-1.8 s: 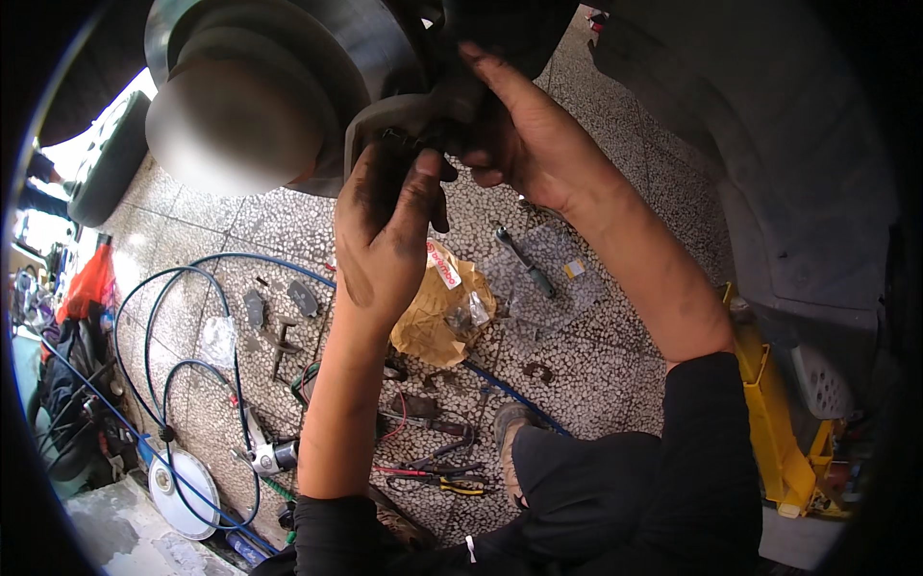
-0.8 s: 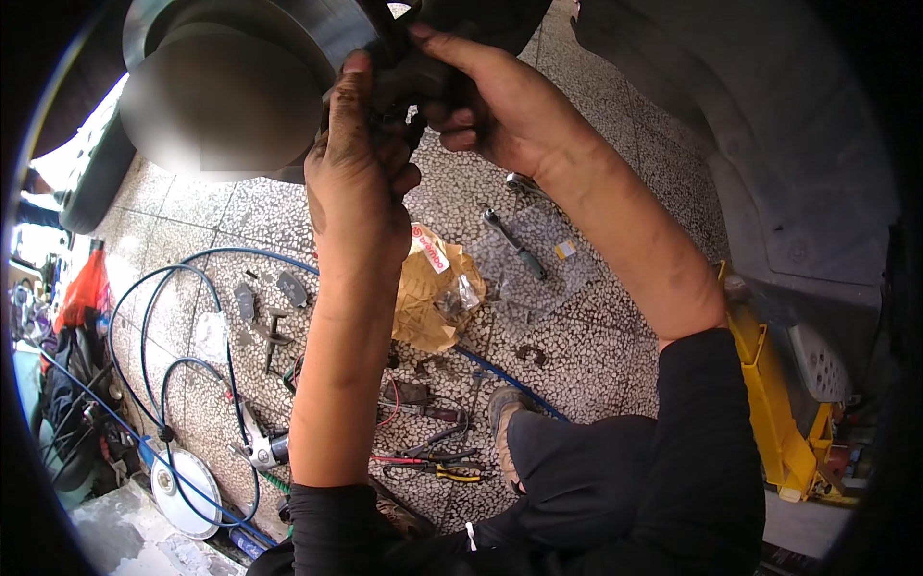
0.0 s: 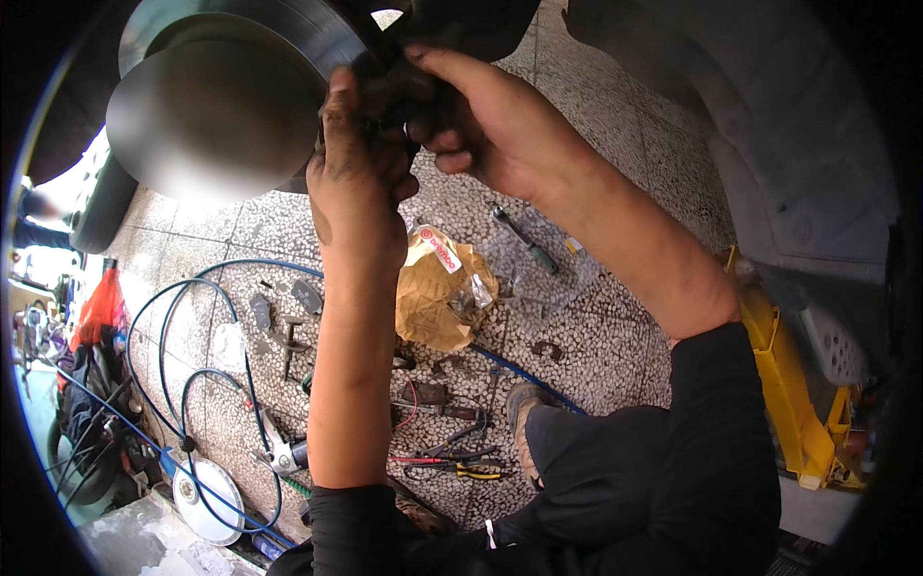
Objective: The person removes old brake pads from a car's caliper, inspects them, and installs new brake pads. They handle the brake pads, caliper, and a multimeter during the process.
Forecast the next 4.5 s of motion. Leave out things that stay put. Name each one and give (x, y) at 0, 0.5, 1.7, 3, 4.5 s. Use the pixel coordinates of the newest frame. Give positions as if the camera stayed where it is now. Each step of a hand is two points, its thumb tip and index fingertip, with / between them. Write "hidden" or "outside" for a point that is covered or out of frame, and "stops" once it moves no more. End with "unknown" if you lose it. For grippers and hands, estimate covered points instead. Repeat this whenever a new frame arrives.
dark metal brake caliper: (399, 115) (386, 121) (384, 137) (396, 122) (398, 113)
left hand: (332, 88)/(387, 96) (354, 148)/(372, 138) (337, 77)/(395, 112) (397, 204)/(463, 222) (406, 214)/(460, 232)
right hand: (412, 55)/(400, 86) (418, 68)/(400, 99) (400, 63)/(387, 93) (413, 38)/(407, 55) (416, 32)/(388, 50)

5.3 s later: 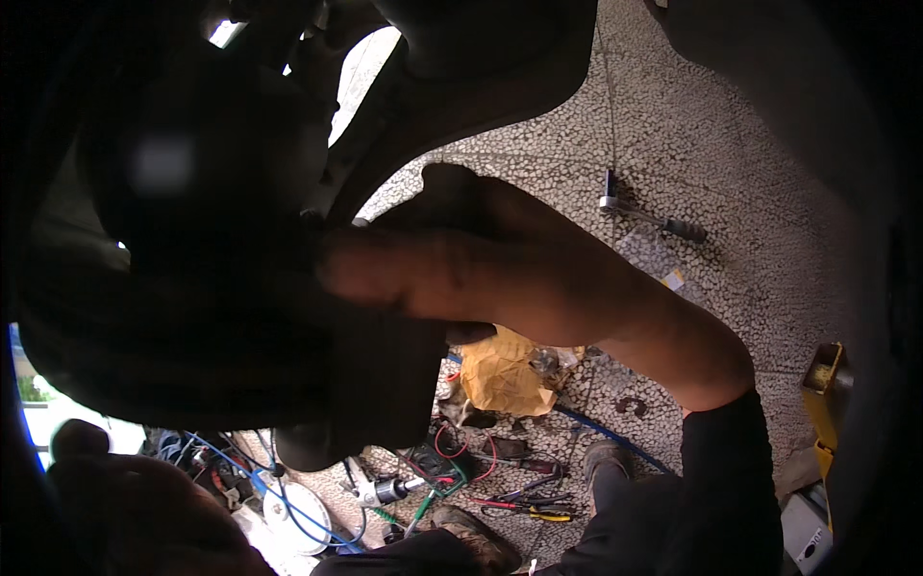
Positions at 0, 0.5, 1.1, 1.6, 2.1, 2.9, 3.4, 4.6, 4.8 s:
dark metal brake caliper: (378, 360) (379, 378) (384, 375) (403, 395) (391, 369) (379, 372) (414, 307) (399, 292) (406, 294)
left hand: (168, 542)/(144, 479) (167, 394)/(135, 366) (157, 399)/(123, 368) (157, 391)/(118, 361) (145, 397)/(102, 363) (377, 487)/(249, 441) (525, 305)/(495, 147) (530, 477)/(555, 454) (516, 476)/(538, 453)
right hand: (367, 286)/(346, 246) (452, 337)/(392, 288) (425, 351)/(361, 310) (435, 350)/(400, 311) (453, 292)/(431, 246) (432, 331)/(388, 285) (473, 242)/(461, 148) (421, 154)/(386, 183) (410, 163)/(378, 199)

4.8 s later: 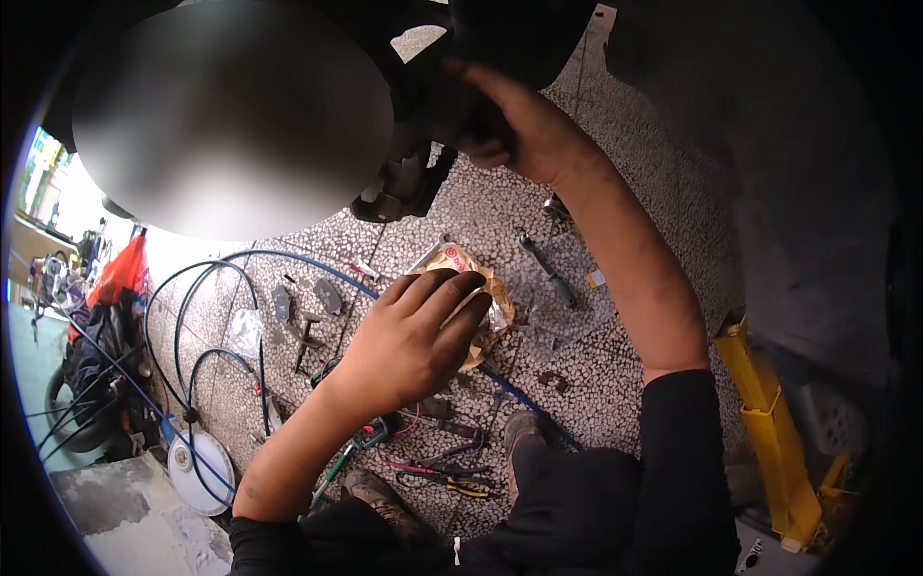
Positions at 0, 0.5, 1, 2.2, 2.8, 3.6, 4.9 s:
right hand: (458, 67)/(426, 88) (449, 58)/(420, 79) (454, 62)/(418, 82) (445, 59)/(421, 74) (442, 58)/(411, 78) (448, 59)/(408, 79) (441, 62)/(412, 87)

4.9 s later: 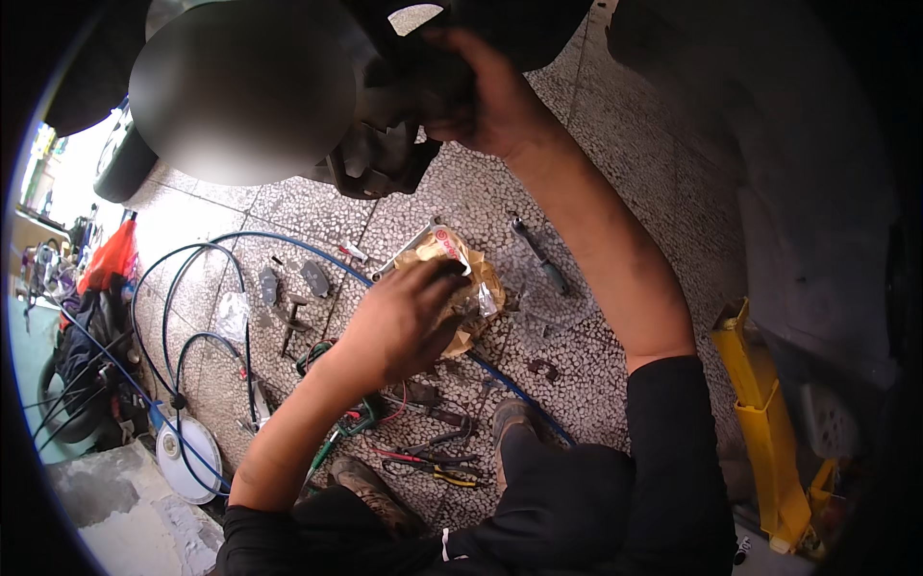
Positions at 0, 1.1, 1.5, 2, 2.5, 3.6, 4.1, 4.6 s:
dark metal brake caliper: (399, 115) (411, 106) (405, 99) (413, 109) (418, 106) (407, 148) hidden hidden
left hand: (453, 317)/(461, 276) (353, 71)/(385, 134) (349, 72)/(373, 141) (390, 194)/(416, 239) (398, 266)/(402, 273) (293, 312)/(294, 289) (252, 312)/(246, 288) (242, 350)/(239, 331)
right hand: (440, 35)/(408, 59) (431, 19)/(385, 51) (434, 22)/(400, 55) (460, 20)/(418, 60) (517, 8)/(454, 45) (515, 164)/(513, 158) (469, 242)/(463, 227) (384, 270)/(376, 262)

